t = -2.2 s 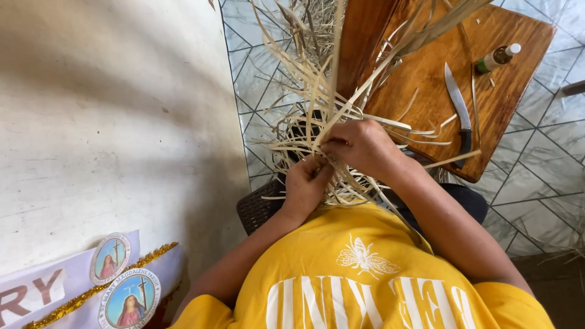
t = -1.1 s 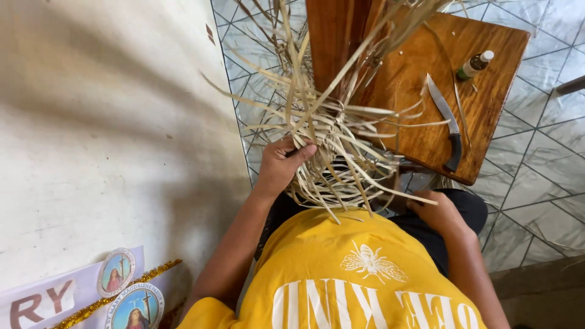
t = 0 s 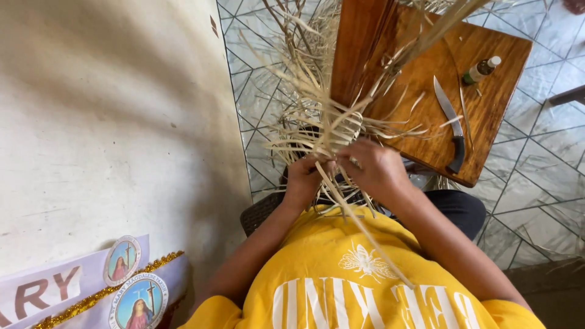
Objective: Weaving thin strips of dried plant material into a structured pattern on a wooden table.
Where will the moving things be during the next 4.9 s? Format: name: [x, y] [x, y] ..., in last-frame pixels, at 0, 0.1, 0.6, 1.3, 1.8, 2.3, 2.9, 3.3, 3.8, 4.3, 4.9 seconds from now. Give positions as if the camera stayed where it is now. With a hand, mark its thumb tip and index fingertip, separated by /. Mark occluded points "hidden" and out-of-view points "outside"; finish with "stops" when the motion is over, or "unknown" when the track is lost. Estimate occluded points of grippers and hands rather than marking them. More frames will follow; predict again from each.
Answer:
woven bundle of dried plant strips: [331, 155] [330, 156] [329, 155] [330, 149] [323, 161] [329, 167] [334, 162] [335, 157] [341, 149] [342, 152] [339, 156]
left hand: [327, 164]/[332, 163] [332, 161]/[336, 160] [325, 151]/[321, 172] [325, 154]/[317, 170] [300, 166]/[304, 158] [326, 161]/[308, 176] [335, 162]/[315, 171] [339, 148]/[328, 152] [342, 149]/[328, 157] [333, 162]/[335, 165] [340, 158]/[327, 174]
right hand: [338, 160]/[337, 155] [338, 147]/[340, 142] [331, 137]/[327, 135] [335, 149]/[328, 139] [333, 160]/[331, 158] [335, 168]/[331, 165] [341, 167]/[336, 144] [343, 164]/[343, 150] [350, 164]/[344, 163] [351, 151]/[347, 150] [343, 155]/[337, 146]

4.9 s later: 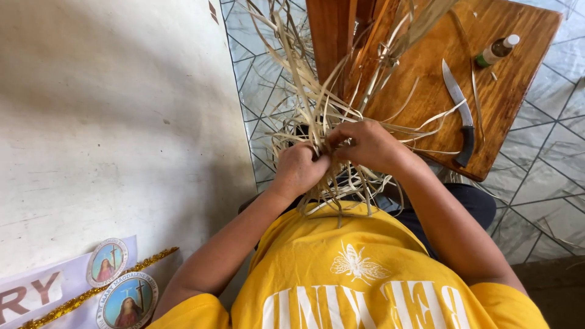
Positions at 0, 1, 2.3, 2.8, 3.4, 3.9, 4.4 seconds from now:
left hand: [331, 155]/[318, 172] [317, 166]/[318, 168] [322, 163]/[324, 160] [327, 160]/[331, 165] [323, 155]/[326, 150] [328, 160]/[323, 162] [325, 157]/[325, 163]
right hand: [333, 153]/[327, 143] [334, 160]/[335, 152] [329, 153]/[328, 146] [333, 177]/[333, 174] [339, 167]/[341, 158] [332, 176]/[333, 172] [337, 152]/[342, 143]

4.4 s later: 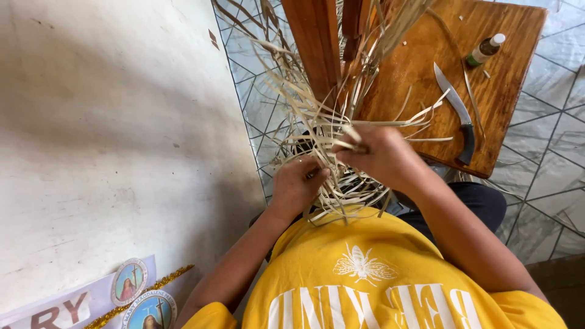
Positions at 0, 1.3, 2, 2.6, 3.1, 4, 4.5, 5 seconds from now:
left hand: [326, 165]/[326, 171] [332, 165]/[334, 161] [330, 170]/[330, 170] [332, 164]/[330, 175] [328, 162]/[326, 172] [323, 166]/[304, 186] [320, 166]/[300, 181] [331, 170]/[321, 176]
right hand: [336, 160]/[340, 151] [343, 182]/[349, 181] [338, 157]/[338, 158] [345, 156]/[342, 146] [335, 171]/[343, 172] [321, 157]/[325, 150] [371, 140]/[364, 126] [323, 219]/[316, 202]

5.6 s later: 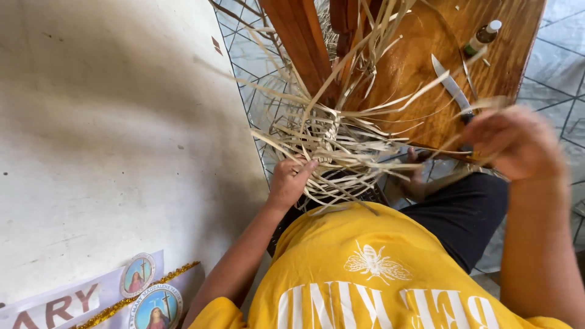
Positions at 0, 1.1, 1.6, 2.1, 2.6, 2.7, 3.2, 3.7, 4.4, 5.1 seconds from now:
left hand: [316, 164]/[320, 167] [327, 158]/[311, 188] [331, 159]/[315, 189] [327, 158]/[323, 187] [329, 165]/[322, 180] [332, 168]/[325, 178] [334, 157]/[320, 181] [328, 154]/[312, 179] [237, 169]/[281, 153] [262, 157]/[266, 155]
right hand: [508, 135]/[498, 126] [330, 187]/[341, 189] [334, 199]/[338, 198] [336, 173]/[332, 166] [338, 183]/[338, 185] [337, 184]/[339, 187] [331, 195]/[339, 193] [323, 200]/[331, 199] [325, 199]/[336, 198] [326, 199]/[339, 199]

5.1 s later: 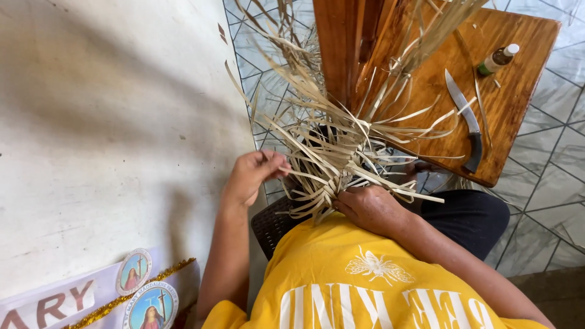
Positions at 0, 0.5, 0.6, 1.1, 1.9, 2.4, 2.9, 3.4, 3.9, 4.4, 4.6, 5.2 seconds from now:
woven bundle of dried plant strips: [338, 166] [338, 166] [340, 166] [331, 168] [317, 172] [295, 168] [298, 167] [269, 180] [289, 176] [308, 170] [308, 170] [347, 150]
black-handled knife: [471, 120] [471, 120] [471, 120] [471, 120] [468, 120] [500, 119] [476, 149] [257, 152] [263, 147] [341, 185] [501, 164] [545, 104]
left hand: [275, 156]/[278, 154] [183, 99]/[196, 89] [258, 153]/[266, 148] [244, 124]/[246, 125] [235, 150]/[236, 146] [244, 158]/[252, 161] [249, 162]/[250, 156] [239, 174]/[248, 170] [267, 169]/[274, 165] [248, 170]/[221, 151] [221, 186]/[214, 172] [347, 152]/[320, 168]
right hand: [335, 205]/[347, 206] [344, 201]/[353, 206] [343, 202]/[352, 204] [348, 203]/[357, 205] [473, 130]/[481, 130] [499, 138]/[503, 122] [499, 158]/[489, 152] [255, 149]/[280, 148] [273, 150]/[286, 162] [350, 192]/[355, 185] [495, 162]/[502, 179] [556, 100]/[551, 97]

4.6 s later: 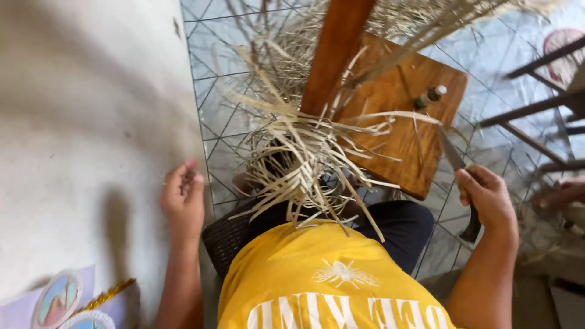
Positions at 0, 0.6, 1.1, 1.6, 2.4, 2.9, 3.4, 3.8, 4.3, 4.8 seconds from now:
woven bundle of dried plant strips: [306, 163] [341, 149] [332, 151] [329, 151] [321, 153] [319, 155] [315, 156] [330, 155] [325, 154] [333, 157]
black-handled knife: [462, 175] [494, 129] [430, 144] [433, 142] [437, 152] stops
left hand: [200, 175]/[194, 160] [334, 152]/[308, 165] [328, 165]/[328, 171] [324, 162]/[310, 159] [327, 156]/[324, 138] [322, 159]/[314, 133] [297, 151]/[293, 145] [313, 148]/[319, 147] [246, 83]/[245, 84] [316, 158]/[320, 157]
right hand: [456, 174]/[461, 189] [503, 127]/[499, 124] [433, 143]/[433, 153] [432, 138]/[442, 133] [323, 156]/[330, 150] [323, 145]/[320, 139] [320, 158]/[324, 150] [323, 151]/[323, 145] [329, 151]/[333, 148] [327, 154]/[330, 150]

